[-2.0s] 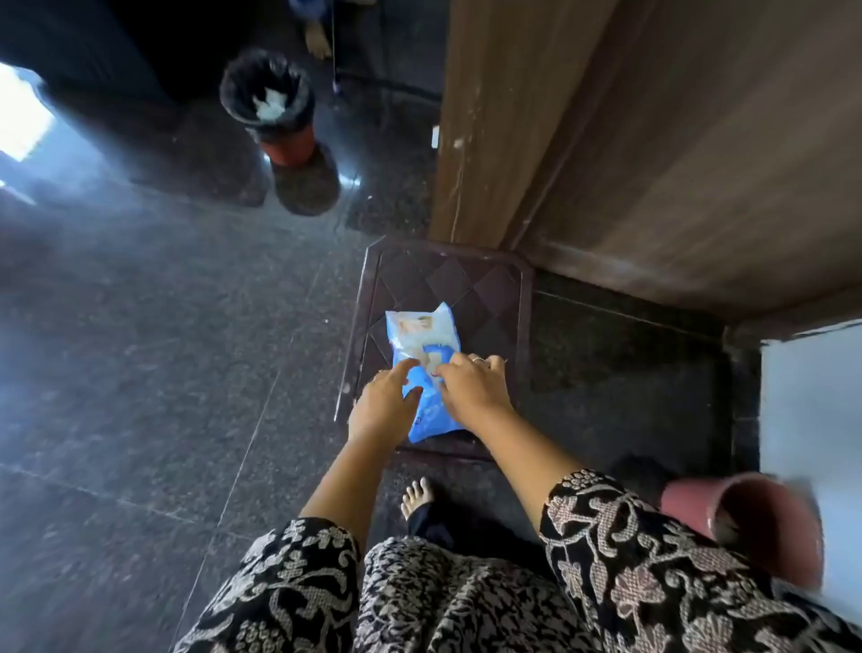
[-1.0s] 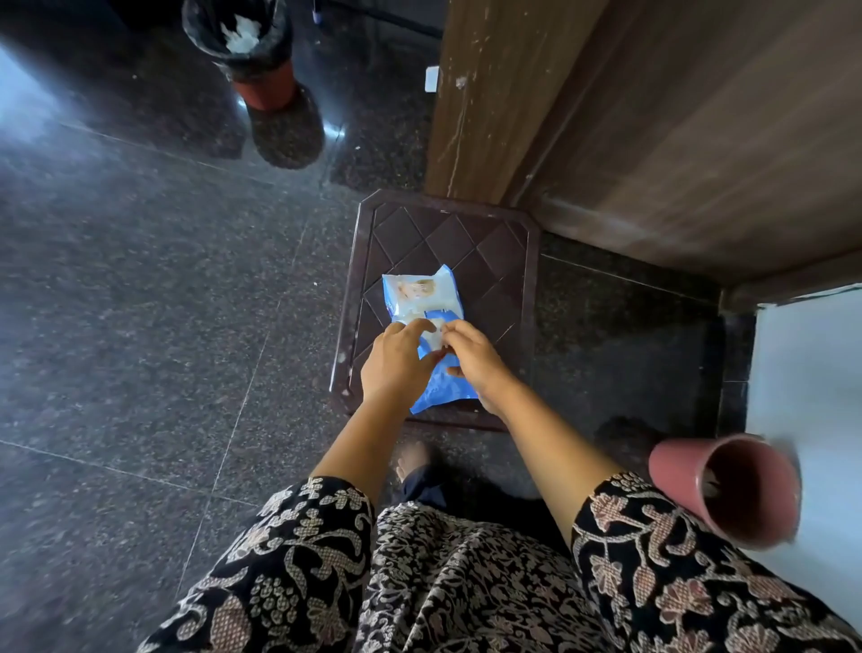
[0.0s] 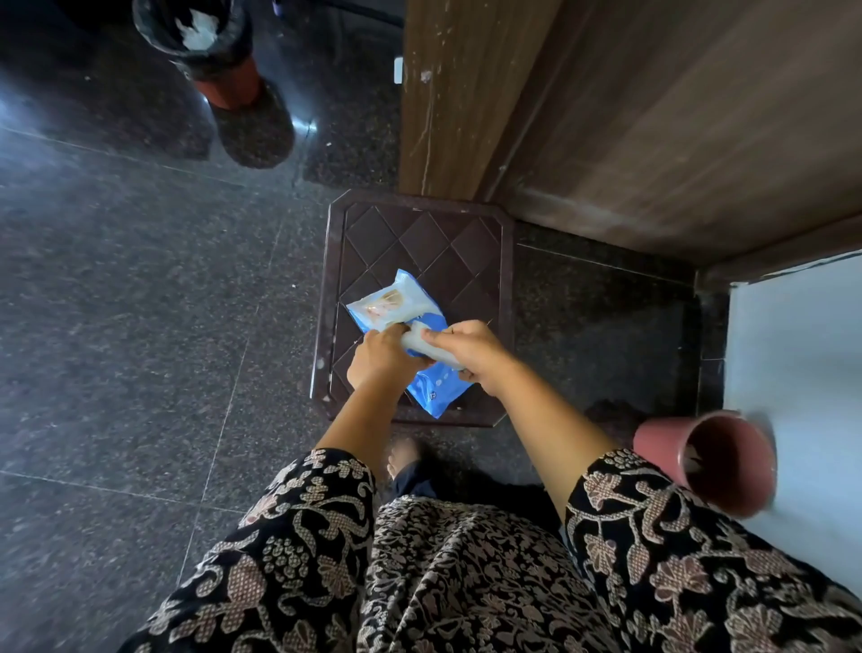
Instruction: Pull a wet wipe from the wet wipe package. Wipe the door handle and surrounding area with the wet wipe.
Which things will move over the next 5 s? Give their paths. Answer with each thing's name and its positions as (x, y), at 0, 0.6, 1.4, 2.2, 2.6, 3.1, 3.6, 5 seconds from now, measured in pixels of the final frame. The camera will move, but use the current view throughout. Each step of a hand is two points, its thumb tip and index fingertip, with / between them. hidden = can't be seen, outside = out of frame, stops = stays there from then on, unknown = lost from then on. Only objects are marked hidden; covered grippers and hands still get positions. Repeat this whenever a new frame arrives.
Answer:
white wet wipe: (431, 346) (452, 336) (465, 326) (554, 291) (663, 304) outside outside outside
left hand: (434, 357)/(408, 332) (441, 355)/(411, 337) (394, 352)/(418, 318) (421, 380)/(409, 345) (665, 296)/(655, 274) outside outside outside
right hand: (418, 331)/(432, 347) (465, 328)/(455, 326) (487, 307)/(475, 291) (579, 270)/(568, 255) (677, 251)/(647, 253) outside outside outside

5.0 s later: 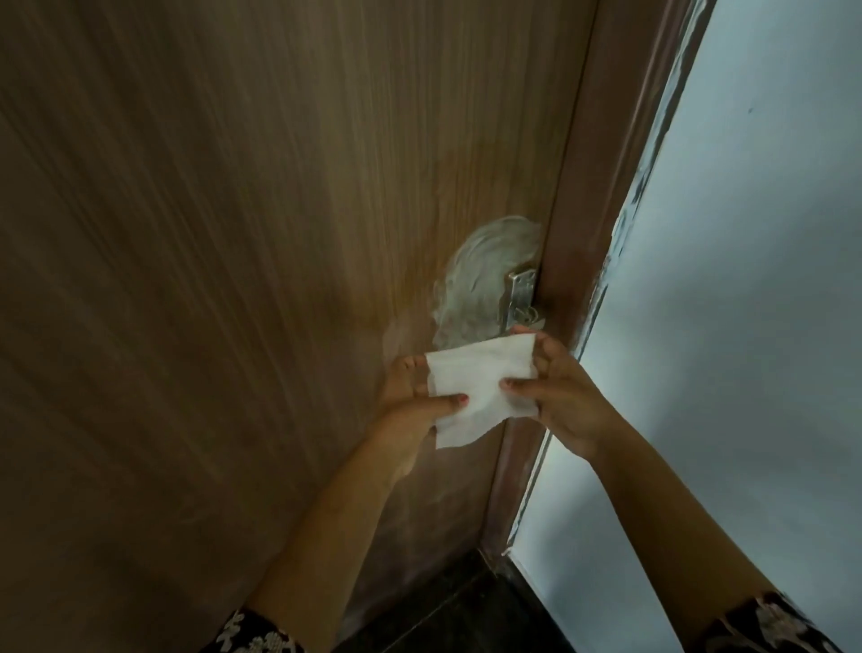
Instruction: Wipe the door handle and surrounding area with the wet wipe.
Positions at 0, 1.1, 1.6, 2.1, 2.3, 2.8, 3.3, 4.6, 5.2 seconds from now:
white wet wipe: (481, 385) (531, 405) (535, 291) (520, 285) (512, 292) (513, 301) (520, 297) (524, 330) (501, 355)
left hand: (464, 392)/(443, 363) (490, 358)/(512, 354) (439, 295)/(439, 269) (412, 231)/(418, 187) (416, 232)/(424, 186) (421, 236)/(429, 190) stops
right hand: (500, 387)/(504, 338) (531, 391)/(517, 364) (550, 291)/(542, 281) (524, 289)/(523, 270) (514, 306)/(515, 282) (518, 286)/(516, 301) (531, 289)/(531, 285) (532, 312)/(528, 312) (505, 360)/(496, 337)

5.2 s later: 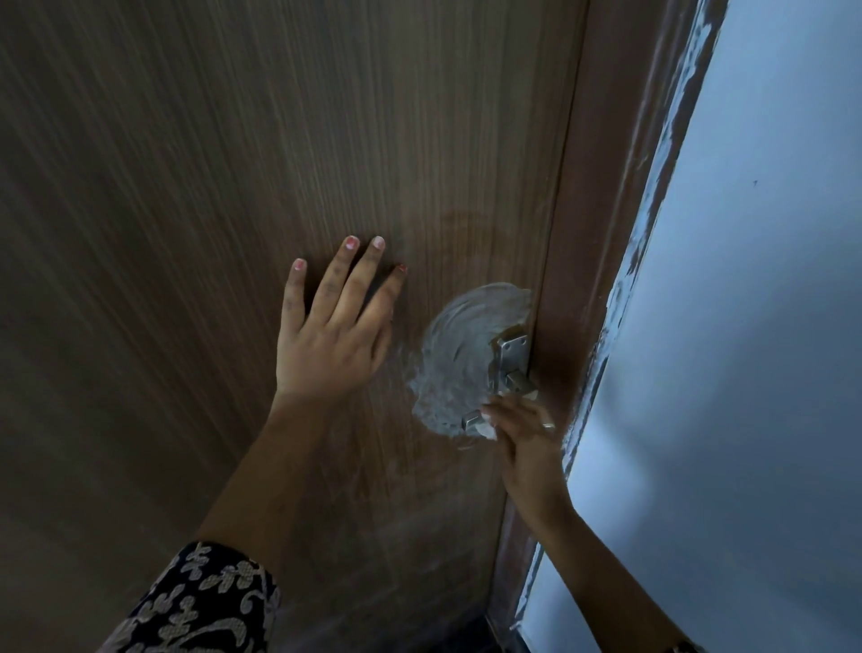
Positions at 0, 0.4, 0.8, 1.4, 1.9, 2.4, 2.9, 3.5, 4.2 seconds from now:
white wet wipe: (488, 427) (475, 436) (460, 440) (498, 421) (476, 417) (467, 420) (505, 433) (506, 411) (500, 427)
left hand: (386, 306)/(393, 263) (385, 305)/(392, 263) (385, 305)/(393, 263) (385, 304)/(393, 262) (379, 309)/(393, 273) (378, 312)/(392, 275) (381, 321)/(399, 277) (415, 409)/(419, 401) (412, 384)/(422, 371)
right hand: (493, 432)/(483, 407) (484, 430)/(476, 409) (471, 433)/(465, 412) (512, 401)/(512, 398) (494, 408)/(485, 403) (527, 395)/(480, 384) (518, 432)/(511, 419) (525, 405)/(527, 388) (525, 409)/(520, 400)

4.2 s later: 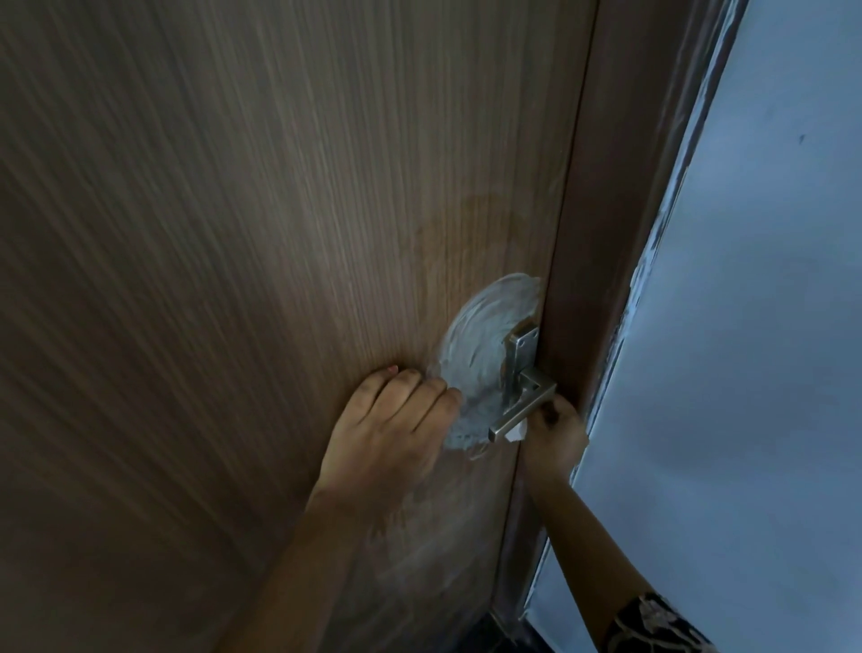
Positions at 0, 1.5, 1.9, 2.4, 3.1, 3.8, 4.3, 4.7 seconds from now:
white wet wipe: (517, 428) (528, 343) (531, 337) (539, 353) (542, 400) (544, 390) (497, 445) (497, 424)
left hand: (440, 403)/(447, 386) (439, 405)/(445, 394) (438, 404)/(444, 395) (439, 405)/(442, 395) (448, 397)/(454, 378) (460, 379)/(464, 360) (463, 373)/(470, 352) (460, 376)/(463, 363)
right hand: (541, 405)/(532, 396) (537, 342)/(526, 330) (537, 337)/(527, 325) (547, 353)/(537, 351) (539, 363)/(526, 385) (557, 376)/(536, 390) (513, 423)/(493, 424) (523, 414)/(494, 413)

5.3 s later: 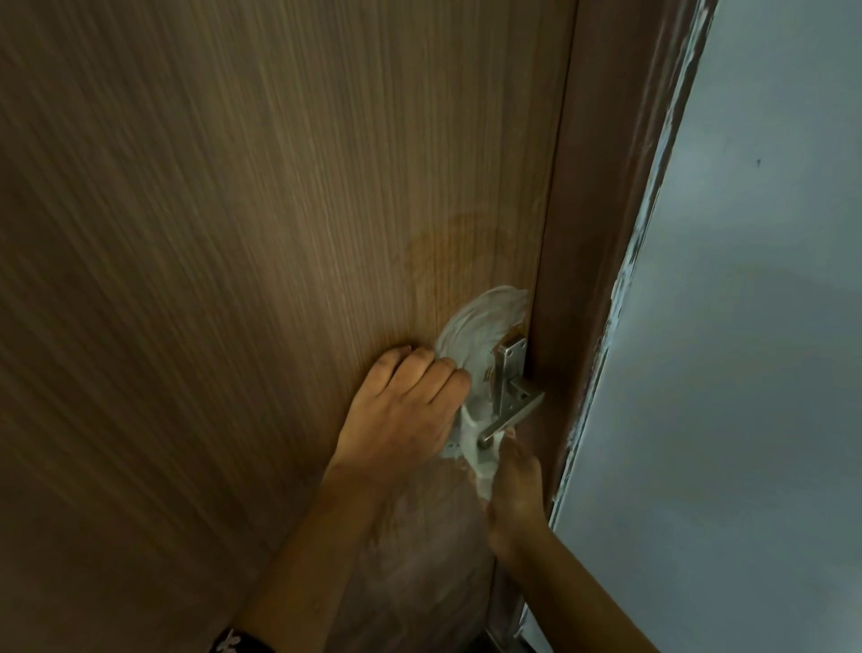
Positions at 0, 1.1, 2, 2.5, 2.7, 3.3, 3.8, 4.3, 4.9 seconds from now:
white wet wipe: (480, 451) (504, 368) (542, 430) (496, 406) (503, 445) (493, 429) (511, 427) (530, 425) (513, 386)
right hand: (505, 436)/(477, 440) (500, 356)/(512, 361) (544, 426)/(545, 422) (491, 405)/(529, 401) (508, 434)/(529, 426) (502, 421)/(503, 417) (530, 396)/(529, 376) (534, 416)/(534, 400) (505, 384)/(507, 381)

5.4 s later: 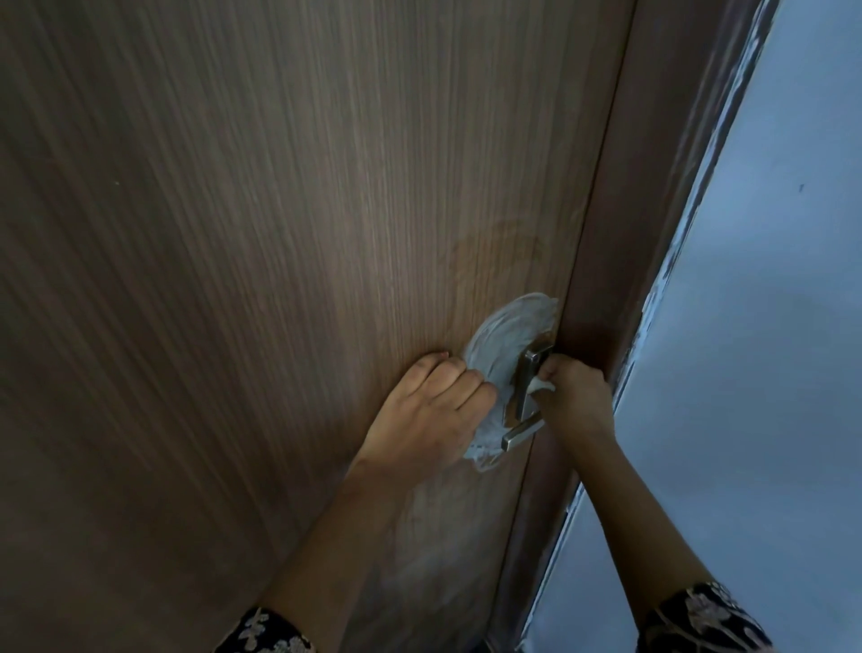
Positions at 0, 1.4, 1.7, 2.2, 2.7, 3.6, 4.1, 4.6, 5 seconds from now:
white wet wipe: (539, 386) (517, 420) (506, 423) (564, 401) (550, 375) (530, 413) (537, 435) (575, 325) (540, 332)
left hand: (475, 397)/(482, 390) (476, 396)/(478, 386) (480, 398)/(483, 385) (481, 400)/(484, 384) (479, 399)/(483, 390) (477, 397)/(483, 387) (478, 396)/(482, 386) (470, 362)/(476, 347) (440, 318)/(443, 302)
right hand: (543, 378)/(539, 378) (573, 410)/(498, 402) (541, 404)/(494, 408) (547, 383)/(574, 399) (546, 375)/(549, 382) (495, 437)/(512, 419) (546, 440)/(534, 437) (581, 335)/(582, 313) (568, 318)/(564, 305)

